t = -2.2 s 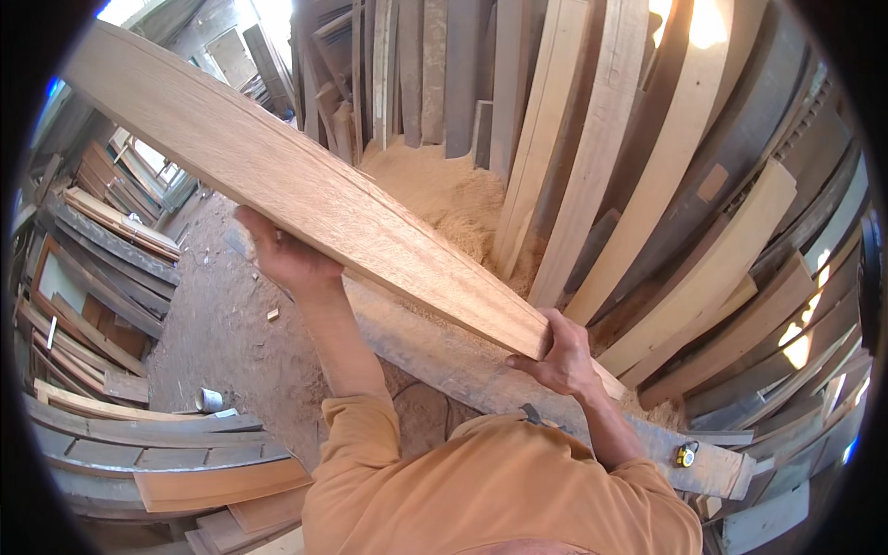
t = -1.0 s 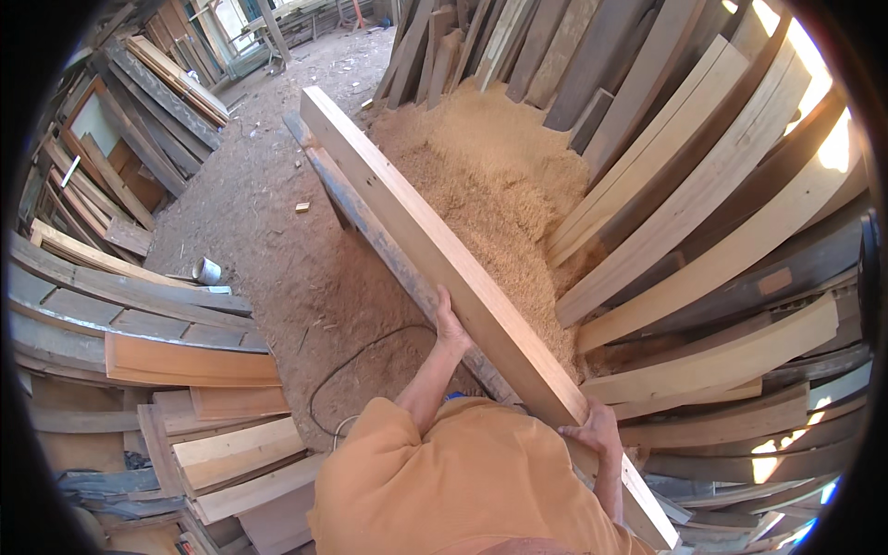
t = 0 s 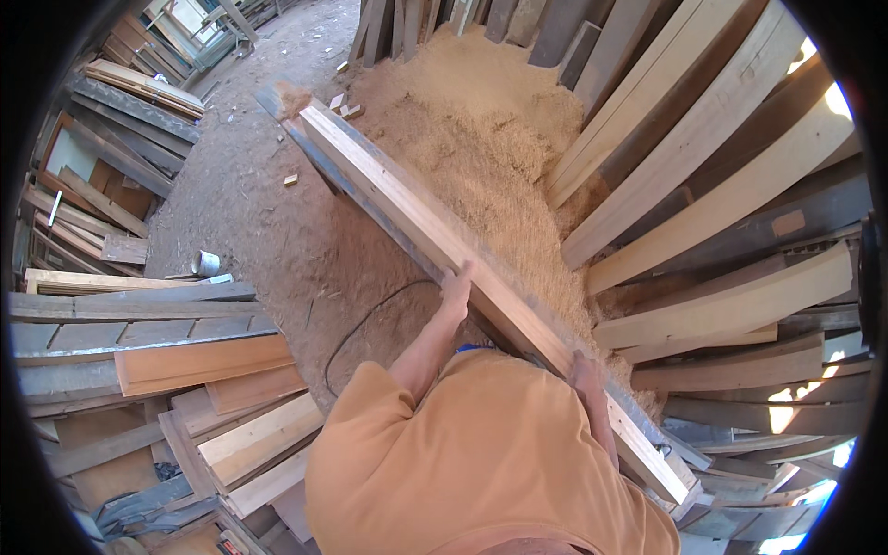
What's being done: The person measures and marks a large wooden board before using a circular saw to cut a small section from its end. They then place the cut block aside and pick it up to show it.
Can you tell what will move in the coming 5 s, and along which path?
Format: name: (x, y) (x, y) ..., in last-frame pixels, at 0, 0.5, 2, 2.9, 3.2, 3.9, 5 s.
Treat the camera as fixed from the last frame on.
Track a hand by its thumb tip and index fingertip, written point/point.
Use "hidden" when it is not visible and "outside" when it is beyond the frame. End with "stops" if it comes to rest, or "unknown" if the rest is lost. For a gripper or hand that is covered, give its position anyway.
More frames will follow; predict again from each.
long wooden board: (475, 277) (479, 286) (490, 292) (513, 322) (512, 323) (480, 336) (456, 298)
left hand: (466, 260)/(446, 263) (479, 279)/(445, 271) (492, 341)/(478, 306) unknown
right hand: (569, 373)/(576, 357) (557, 380)/(571, 364) (558, 380)/(573, 355) (603, 401)/(608, 392) (582, 414)/(602, 397) (551, 442)/(573, 397) (570, 410)/(586, 393)

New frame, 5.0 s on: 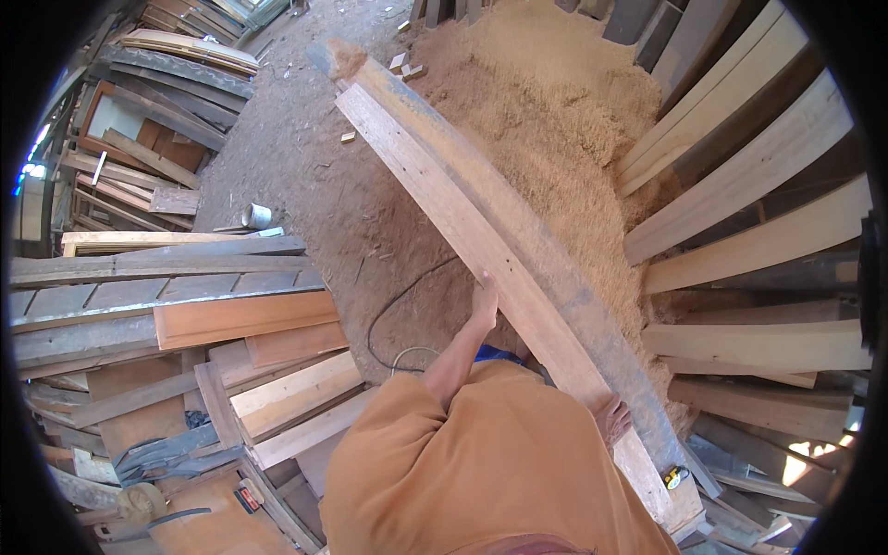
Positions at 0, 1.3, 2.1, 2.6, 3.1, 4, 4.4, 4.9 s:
long wooden board: (506, 277) (499, 260) (520, 289) (525, 323) (546, 357) (559, 349) (577, 361) (596, 392)
yellow tape measure: (674, 477) (674, 477) (674, 477) (674, 477) (671, 465) (676, 497) (676, 497) hidden
left hand: (486, 271)/(494, 272) (460, 235)/(459, 233) (486, 259)/(472, 249) (480, 254)/(483, 254) (550, 357)/(545, 341) (566, 349)/(544, 333) (571, 353)/(546, 338) (564, 389)/(548, 375)
right hand: (604, 410)/(622, 395) (577, 393)/(603, 367) (557, 379)/(592, 343) (600, 375)/(636, 360) (662, 462)/(682, 459) (658, 456)/(667, 450) (635, 447)/(653, 430) (637, 440)/(654, 422)

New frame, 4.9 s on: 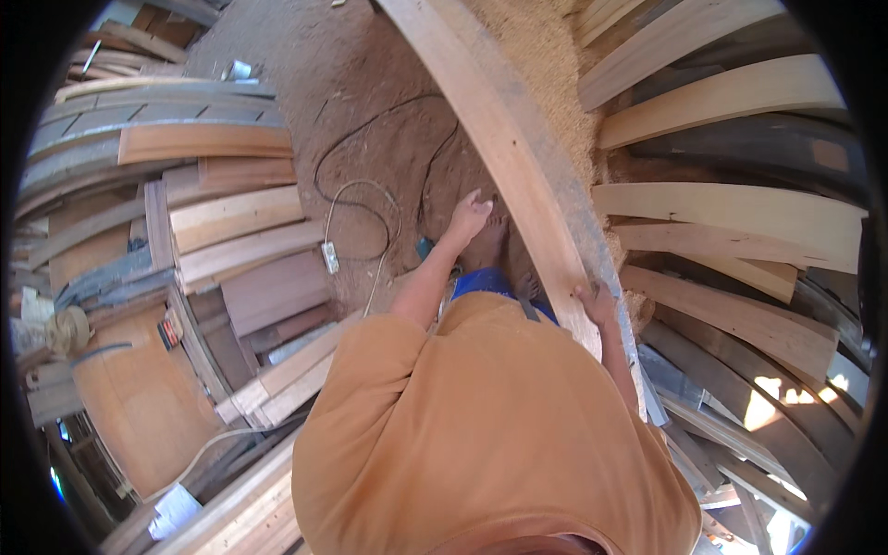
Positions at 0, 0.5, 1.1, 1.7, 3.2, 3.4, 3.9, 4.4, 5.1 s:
long wooden board: (516, 173) (466, 95) stops
teal circular saw: (426, 250) (426, 250) (426, 250) (426, 250) (405, 291) (404, 274) (405, 257) (435, 204) (375, 165)
left hand: (491, 204)/(477, 194) (459, 361)/(452, 358) (440, 316)/(438, 311) (475, 364)/(453, 354) (399, 318)/(405, 315) (390, 296)/(394, 296) (388, 256)/(392, 253) (405, 200)/(416, 199) (333, 179)/(346, 177)
right hand: (575, 290)/(597, 280) (577, 280)/(599, 270) (501, 278)/(506, 259) (479, 275)/(481, 268) (418, 306)/(420, 308) (411, 290)/(412, 297) (405, 296)/(400, 263) (415, 233)/(425, 213) (339, 163)/(344, 151)

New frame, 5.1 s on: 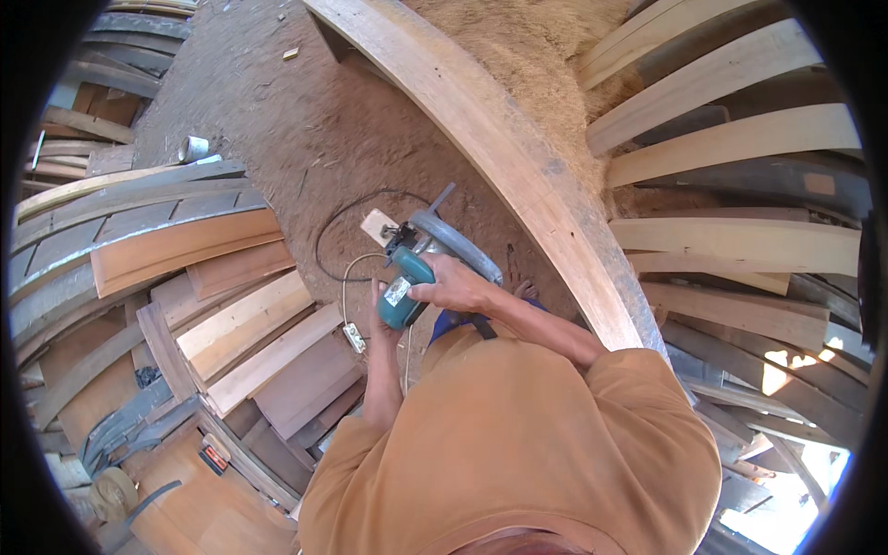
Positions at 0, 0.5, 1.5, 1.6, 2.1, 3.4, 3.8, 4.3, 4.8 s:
teal circular saw: (427, 264) (479, 226) (469, 234) (470, 232) (470, 229) (473, 226) (472, 223) (473, 212) (473, 194)
left hand: (379, 281)/(386, 272) (436, 213)/(457, 211) (418, 234)/(434, 241) (419, 233)/(435, 240) (427, 229)/(442, 237) (430, 224)/(444, 230) (429, 221)/(443, 226) (427, 211)/(442, 212) (432, 183)/(443, 186)
right hand: (423, 292)/(415, 270) (483, 254)/(469, 226) (482, 245)/(486, 231) (483, 237)/(488, 223) (484, 231)/(490, 222) (485, 241)/(491, 227) (484, 239)/(489, 226) (478, 228)/(482, 213) (472, 211)/(466, 182)

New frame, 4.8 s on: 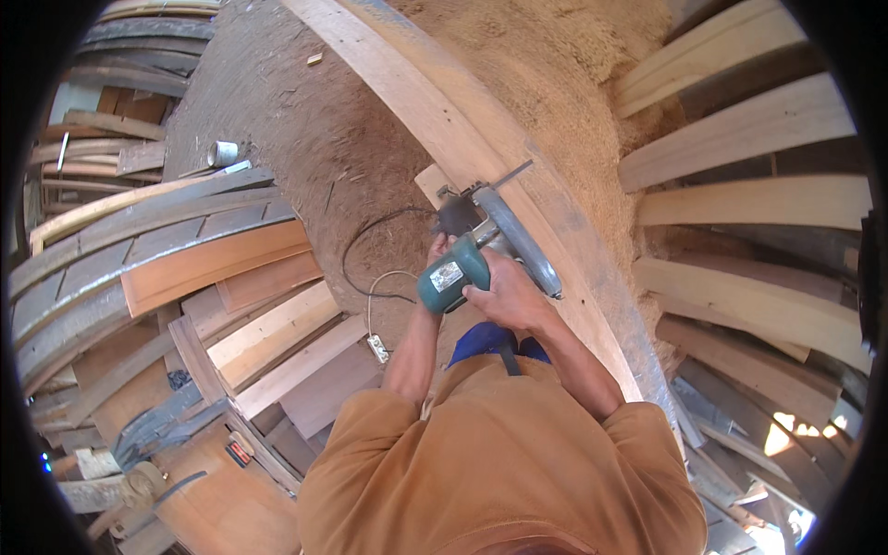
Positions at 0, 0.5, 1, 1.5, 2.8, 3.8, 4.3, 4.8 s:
teal circular saw: (483, 253) (478, 233) (465, 218) (455, 197) (401, 136) (366, 97) (349, 79) (335, 65)
left hand: (443, 234)/(453, 240) (446, 216)/(450, 216) (431, 201)/(441, 201) (421, 183)/(434, 184) (413, 172)/(418, 164) (381, 131)/(384, 125) (366, 113)/(375, 108) (352, 97)/(358, 92)
right hand: (471, 290)/(469, 255) (460, 268)/(454, 236) (446, 244)/(442, 219) (428, 218)/(426, 195) (366, 147)/(371, 135) (334, 100)/(340, 92) (312, 80)/(320, 73) (299, 64)/(307, 60)

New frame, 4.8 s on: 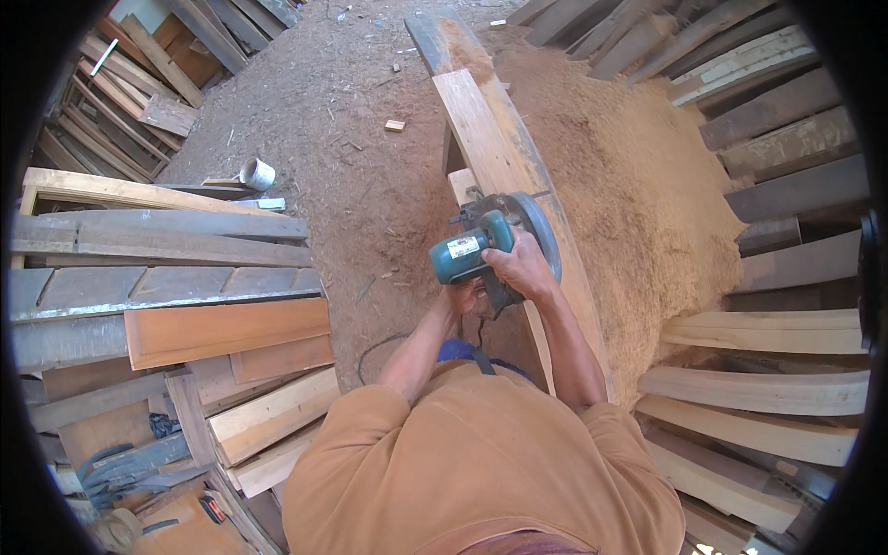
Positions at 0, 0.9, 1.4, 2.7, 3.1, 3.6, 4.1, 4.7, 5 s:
long wooden board: (566, 319) (566, 319) (566, 319) (566, 319) (566, 319) (566, 319) (566, 319) (510, 246) (533, 285)
teal circular saw: (495, 243) (478, 193) (464, 161) (438, 108) (432, 94) (416, 61) (438, 27) (556, 162) (548, 304)
left hand: (484, 270)/(486, 259) (468, 223)/(470, 219) (459, 206)/(463, 191) (429, 145)/(434, 137) (426, 135)/(430, 129) (409, 97)/(415, 98) (417, 114)/(421, 121) (459, 120)/(458, 123) (458, 112)/(456, 120)
right hand: (487, 253)/(489, 243) (466, 190)/(468, 179) (448, 157)/(451, 150) (419, 90)/(422, 84) (410, 72)/(414, 69) (395, 41)/(402, 44) (435, 28)/(446, 31) (552, 171)/(571, 174) (536, 322)/(558, 329)

